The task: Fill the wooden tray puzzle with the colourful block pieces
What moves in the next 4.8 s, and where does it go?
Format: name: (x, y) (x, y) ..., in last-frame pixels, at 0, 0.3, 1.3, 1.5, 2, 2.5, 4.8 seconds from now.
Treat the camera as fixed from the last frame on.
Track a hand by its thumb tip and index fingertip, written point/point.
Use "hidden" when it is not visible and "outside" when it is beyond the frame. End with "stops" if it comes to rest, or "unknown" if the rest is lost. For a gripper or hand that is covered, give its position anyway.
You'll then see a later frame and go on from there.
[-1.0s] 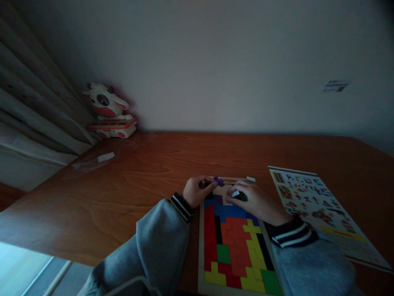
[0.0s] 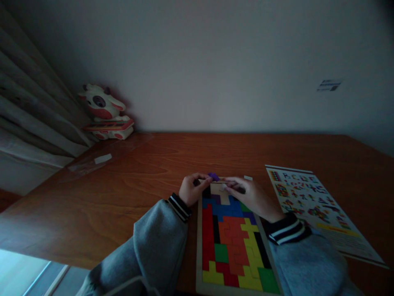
purple block piece: (215, 178) (218, 180) (218, 181) (218, 181) (222, 181) (241, 167) (227, 195)
left hand: (213, 179)/(211, 180) (214, 181)/(212, 182) (215, 181)/(213, 182) (215, 182)/(213, 183) (216, 182)/(214, 183) (213, 182)/(210, 182) (205, 174)/(204, 175)
right hand: (226, 188)/(222, 183) (223, 193)/(223, 194) (226, 190)/(226, 193) (226, 188)/(225, 188) (228, 183)/(224, 180) (247, 170)/(244, 167) (228, 191)/(226, 191)

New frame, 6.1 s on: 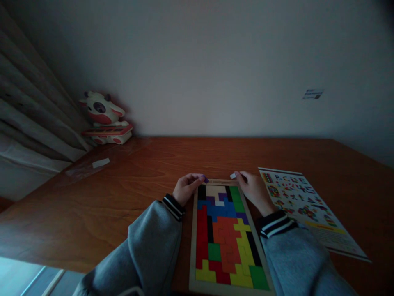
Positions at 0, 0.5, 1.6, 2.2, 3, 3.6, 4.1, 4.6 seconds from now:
purple block piece: (206, 180) hidden hidden (203, 187) (220, 177) (218, 191) stops
small white block piece: hidden hidden (203, 182) hidden hidden (198, 190) hidden hidden
left hand: (205, 178)/(204, 179) (216, 186)/(215, 184) (210, 179)/(210, 178) (197, 174)/(205, 170) (205, 184)/(205, 172) (202, 177)/(202, 174) (196, 183)/(195, 172) (194, 177)/(188, 170)
right hand: (235, 173)/(233, 179) (228, 180)/(224, 179) (222, 185)/(222, 183) (210, 194)/(207, 183) (224, 179)/(220, 176) (216, 192)/(212, 191) (232, 178)/(229, 177) (242, 180)/(243, 182)

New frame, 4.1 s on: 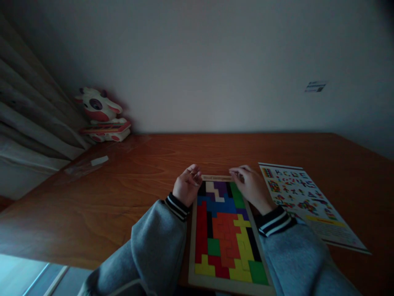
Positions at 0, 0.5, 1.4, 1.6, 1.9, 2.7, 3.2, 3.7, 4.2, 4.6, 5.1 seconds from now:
small white block piece: (242, 175) (241, 175) (218, 184) (216, 189) (216, 195) stops
small white block piece: (233, 172) (233, 172) (233, 172) (233, 172) (233, 172) (232, 174) (225, 173) (209, 179) (211, 187) (212, 187) (213, 184)
left hand: (195, 179)/(194, 168) (193, 173)/(187, 166) (203, 183)/(203, 183) (203, 184)/(203, 183) (204, 184)/(203, 184) (202, 182)/(206, 180) (202, 181)/(206, 179) (201, 181)/(204, 180) (201, 181)/(203, 181) (202, 182)/(204, 180) (208, 186)/(209, 182)
right hand: (232, 173)/(228, 172) (242, 176)/(242, 177) (218, 187)/(216, 183) (216, 189)/(214, 188) (214, 190)/(216, 187) (233, 175)/(232, 173) (226, 174)/(225, 174) (212, 182)/(209, 181) (211, 197)/(209, 192) (212, 192)/(212, 187) (214, 182)/(211, 181)

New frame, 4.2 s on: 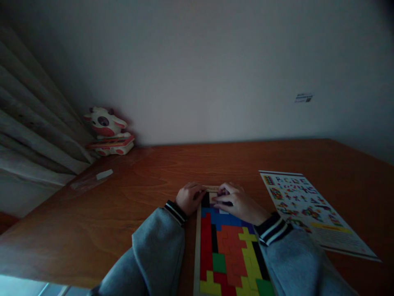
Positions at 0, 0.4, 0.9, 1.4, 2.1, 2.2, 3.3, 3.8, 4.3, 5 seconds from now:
small white block piece: hidden hidden hidden hidden (192, 195) (192, 195) (214, 197) stops
left hand: (204, 192)/(207, 191) (206, 192)/(207, 190) (211, 196)/(213, 192) (207, 194)/(210, 192) (197, 198)/(199, 191) (195, 199)/(196, 191) (213, 207)/(216, 201) (213, 207)/(216, 197) (211, 246)/(215, 227) outside/(207, 231)
right hand: (215, 207)/(213, 202) (216, 202)/(215, 197) (217, 192)/(214, 190) (217, 190)/(213, 190) (219, 188)/(217, 189) (219, 190)/(217, 190) (223, 187)/(220, 187) (240, 185)/(236, 184) (269, 257)/(260, 238) (266, 264)/(260, 237)

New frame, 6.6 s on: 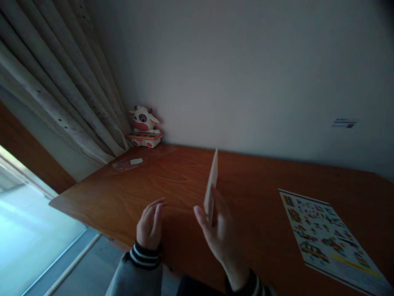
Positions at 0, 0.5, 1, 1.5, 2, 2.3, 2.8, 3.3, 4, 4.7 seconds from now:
wooden puzzle tray: (211, 186) (188, 196) (193, 191) (258, 195) (239, 213) (241, 217) (238, 214) stops
left hand: (163, 209)/(168, 205) (167, 210)/(162, 201) (167, 205)/(168, 195) (240, 251)/(237, 224) (191, 216)/(195, 209) (191, 220)/(195, 215) (210, 236)/(214, 232) (212, 239)/(218, 227) (213, 238)/(218, 226) (213, 238)/(218, 229)
right hand: (189, 213)/(200, 190) (182, 212)/(197, 196) (206, 199)/(217, 192) (275, 217)/(287, 192) (213, 223)/(213, 202) (211, 234)/(216, 217) (257, 247)/(261, 228) (253, 248)/(261, 227) (253, 250)/(260, 229) (253, 249)/(259, 230)

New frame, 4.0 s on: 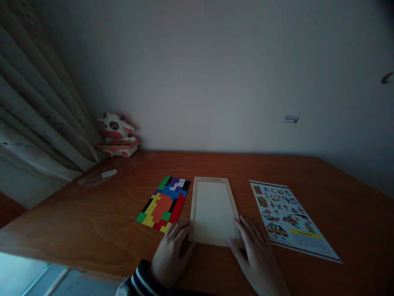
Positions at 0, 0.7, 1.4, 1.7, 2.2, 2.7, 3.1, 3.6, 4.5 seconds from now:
left hand: (192, 241)/(196, 227) (192, 241)/(197, 231) (191, 241)/(196, 230) (191, 243)/(196, 231) (193, 244)/(196, 233) (193, 244)/(196, 232) (193, 245)/(197, 233) (193, 244)/(197, 232) (167, 219)/(166, 207)

